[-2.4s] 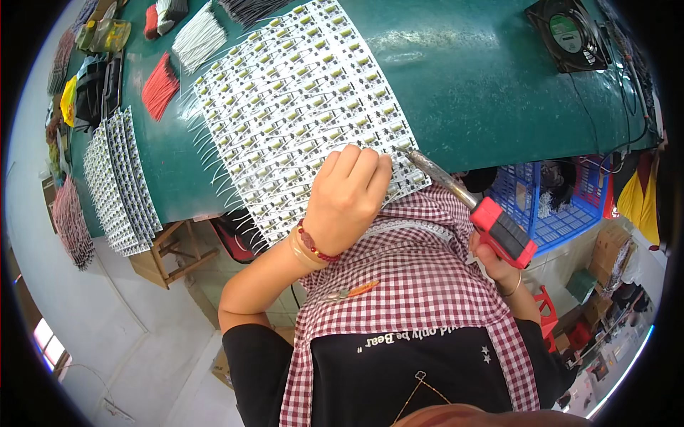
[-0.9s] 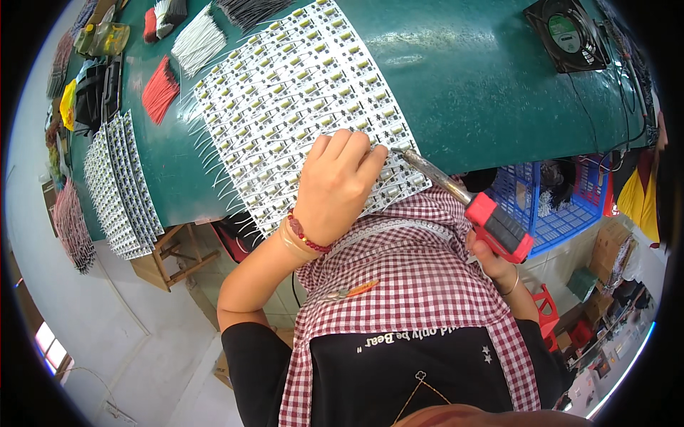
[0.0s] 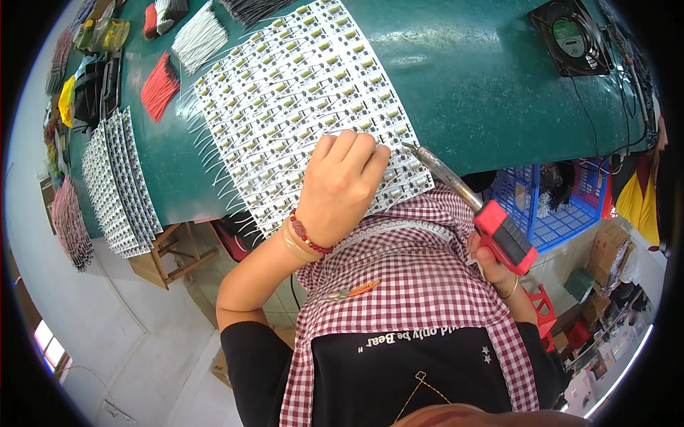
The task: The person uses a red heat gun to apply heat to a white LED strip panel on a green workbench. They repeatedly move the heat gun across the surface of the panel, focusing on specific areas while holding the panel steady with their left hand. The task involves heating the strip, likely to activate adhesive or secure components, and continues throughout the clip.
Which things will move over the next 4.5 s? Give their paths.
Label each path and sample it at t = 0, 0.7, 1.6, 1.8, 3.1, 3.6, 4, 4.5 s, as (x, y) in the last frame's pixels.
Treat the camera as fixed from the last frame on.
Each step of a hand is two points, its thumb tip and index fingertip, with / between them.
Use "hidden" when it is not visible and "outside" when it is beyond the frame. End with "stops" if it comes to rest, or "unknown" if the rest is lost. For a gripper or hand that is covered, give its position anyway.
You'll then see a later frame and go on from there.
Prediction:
red soldering gun: (495, 226) (495, 209) (497, 211) (497, 211) (484, 208) (491, 209) (499, 205) (511, 169)
left hand: (366, 165)/(383, 150) (368, 158)/(376, 149) (372, 162)/(382, 147) (371, 160)/(381, 148) (359, 150)/(375, 136) (361, 150)/(377, 138) (361, 145)/(374, 137) (345, 156)/(348, 149)
right hand: (466, 249)/(468, 236) (469, 238)/(468, 231) (471, 238)/(472, 228) (471, 238)/(471, 229) (462, 236)/(465, 227) (464, 239)/(464, 230) (472, 235)/(470, 230) (490, 204)/(477, 165)

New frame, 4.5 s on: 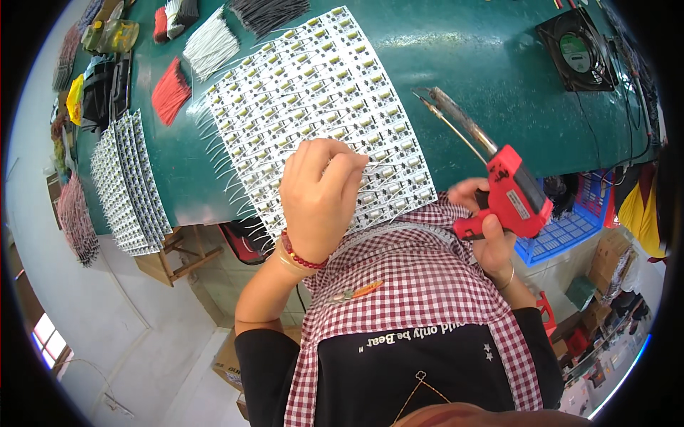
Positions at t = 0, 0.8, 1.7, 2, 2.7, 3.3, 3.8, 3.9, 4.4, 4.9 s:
red soldering gun: (511, 184) (486, 194) (471, 196) (472, 189) (466, 185) (503, 180) (488, 207) (484, 207) stops
short white wires: (376, 163) hidden (416, 221) (417, 218) (418, 213) hidden hidden hidden hidden hidden
left hand: (352, 167)/(355, 162) (352, 204)/(353, 204) (406, 225)/(407, 221) (407, 220)/(407, 216) (404, 214)/(403, 210) (361, 177)/(373, 166) (362, 174)/(375, 158) stops
right hand: (489, 218)/(479, 179) (463, 231)/(455, 197) (422, 222)/(424, 215) (422, 226)/(428, 193) (422, 218)/(423, 211) (478, 213)/(474, 175) (466, 236)/(467, 227) (463, 238)/(465, 225) stops

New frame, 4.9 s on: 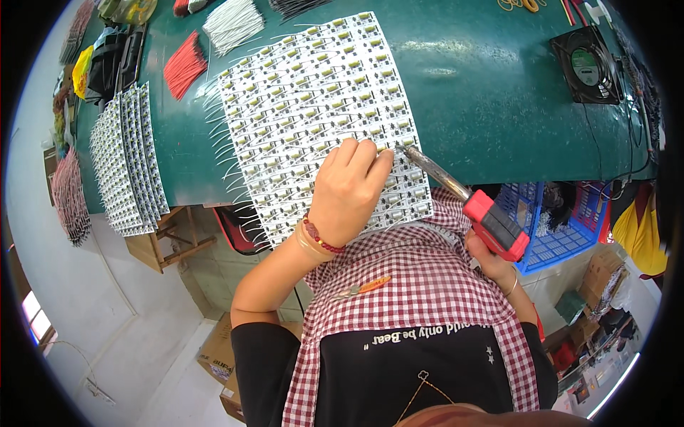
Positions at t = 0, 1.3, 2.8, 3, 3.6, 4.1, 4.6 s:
red soldering gun: (485, 216) (485, 213) (488, 201) (482, 203) (482, 204) (495, 206) (490, 199)
left hand: (374, 167)/(388, 153) (368, 156)/(387, 143) (368, 150)/(382, 137) (369, 149)/(383, 135) unknown
right hand: (463, 245)/(466, 231) (462, 243)/(462, 232) (462, 234)/(461, 224) (463, 231)/(464, 226) (460, 235)/(461, 223) (465, 234)/(466, 223) (470, 225)/(464, 212)

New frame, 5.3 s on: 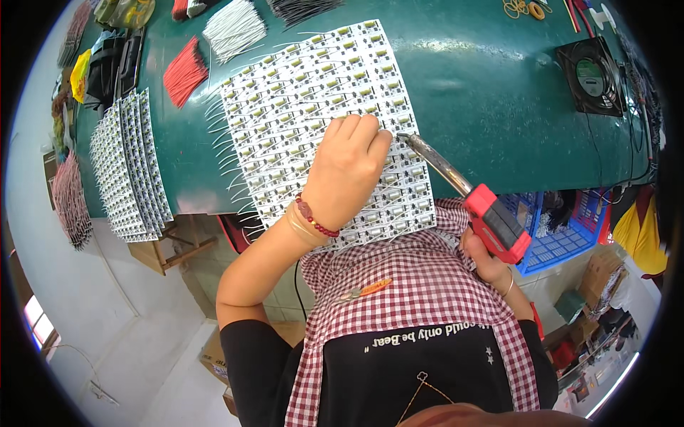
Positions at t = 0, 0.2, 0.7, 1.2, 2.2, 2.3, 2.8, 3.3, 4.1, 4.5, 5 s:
red soldering gun: (487, 212) (485, 213) (507, 210) (570, 182) (578, 189) (574, 180) (487, 138) (463, 158) (465, 169) (453, 181) (460, 175)
small bunch of short white wires: hidden hidden hidden hidden hidden hidden (441, 188) (436, 196) (428, 206) (425, 207) (422, 208)
left hand: (373, 149)/(386, 139) (374, 150)/(387, 139) (371, 150)/(386, 140) (371, 20)/(372, 15) (367, 2)/outside (394, 43)/(409, 38) (433, 194)/(434, 192) (431, 199)/(432, 194) (423, 206)/(423, 201) (425, 214)/(426, 209) (411, 211)/(412, 209)
right hand: (459, 245)/(461, 233) (460, 244)/(461, 231) (482, 234)/(481, 205) (551, 206)/(541, 178) (555, 204)/(550, 176) (544, 194)/(545, 166) (456, 185)/(457, 173) (436, 203)/(449, 167) (432, 216)/(439, 192) (433, 217)/(449, 185) (426, 217)/(434, 196)

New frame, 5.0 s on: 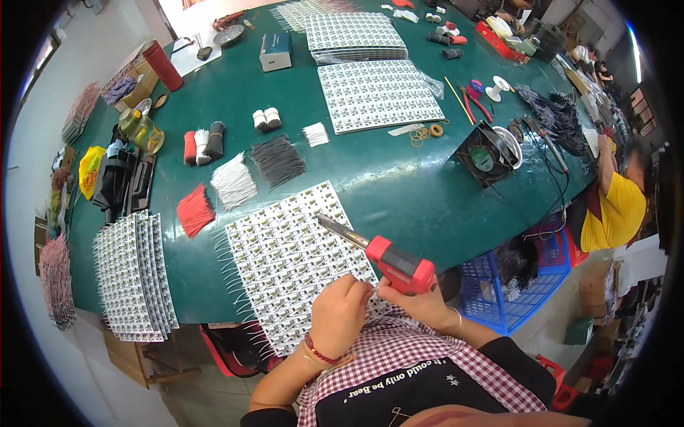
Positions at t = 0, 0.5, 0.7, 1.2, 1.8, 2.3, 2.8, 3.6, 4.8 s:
red soldering gun: (392, 260) (393, 253) (409, 244) (435, 258) (426, 278) (426, 284) (423, 286) (426, 287) (429, 287)
left hand: (368, 293)/(368, 291) (365, 293)/(366, 290) (342, 280)/(343, 276) (324, 266)/(334, 254) (331, 270)/(339, 253) stops
right hand: (378, 292)/(379, 279) (381, 285)/(381, 280) (398, 275)/(395, 255) (427, 280)/(418, 267) (417, 303)/(416, 299) (413, 309)/(412, 299) (412, 309)/(411, 297) (413, 311)/(412, 298) (418, 311)/(416, 301)

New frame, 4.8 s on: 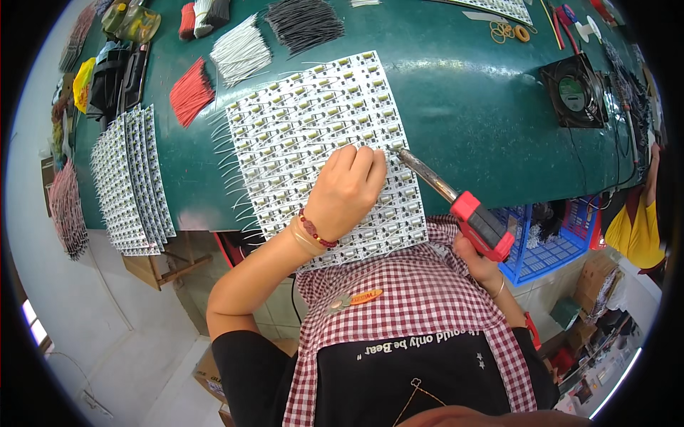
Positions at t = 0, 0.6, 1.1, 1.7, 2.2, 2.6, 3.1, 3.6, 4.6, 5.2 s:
red soldering gun: (472, 218) (475, 219) (470, 216) (480, 213) (479, 213) (475, 214) (476, 215) (486, 206) (477, 206) (483, 204)
left hand: (369, 172)/(379, 153) (370, 172)/(379, 152) (371, 171)/(379, 153) (370, 173)/(378, 154) (354, 164)/(372, 146) (357, 158)/(377, 145) (359, 157)/(377, 145) (350, 155)/(365, 141) (364, 156)/(378, 142) (363, 155)/(378, 143)

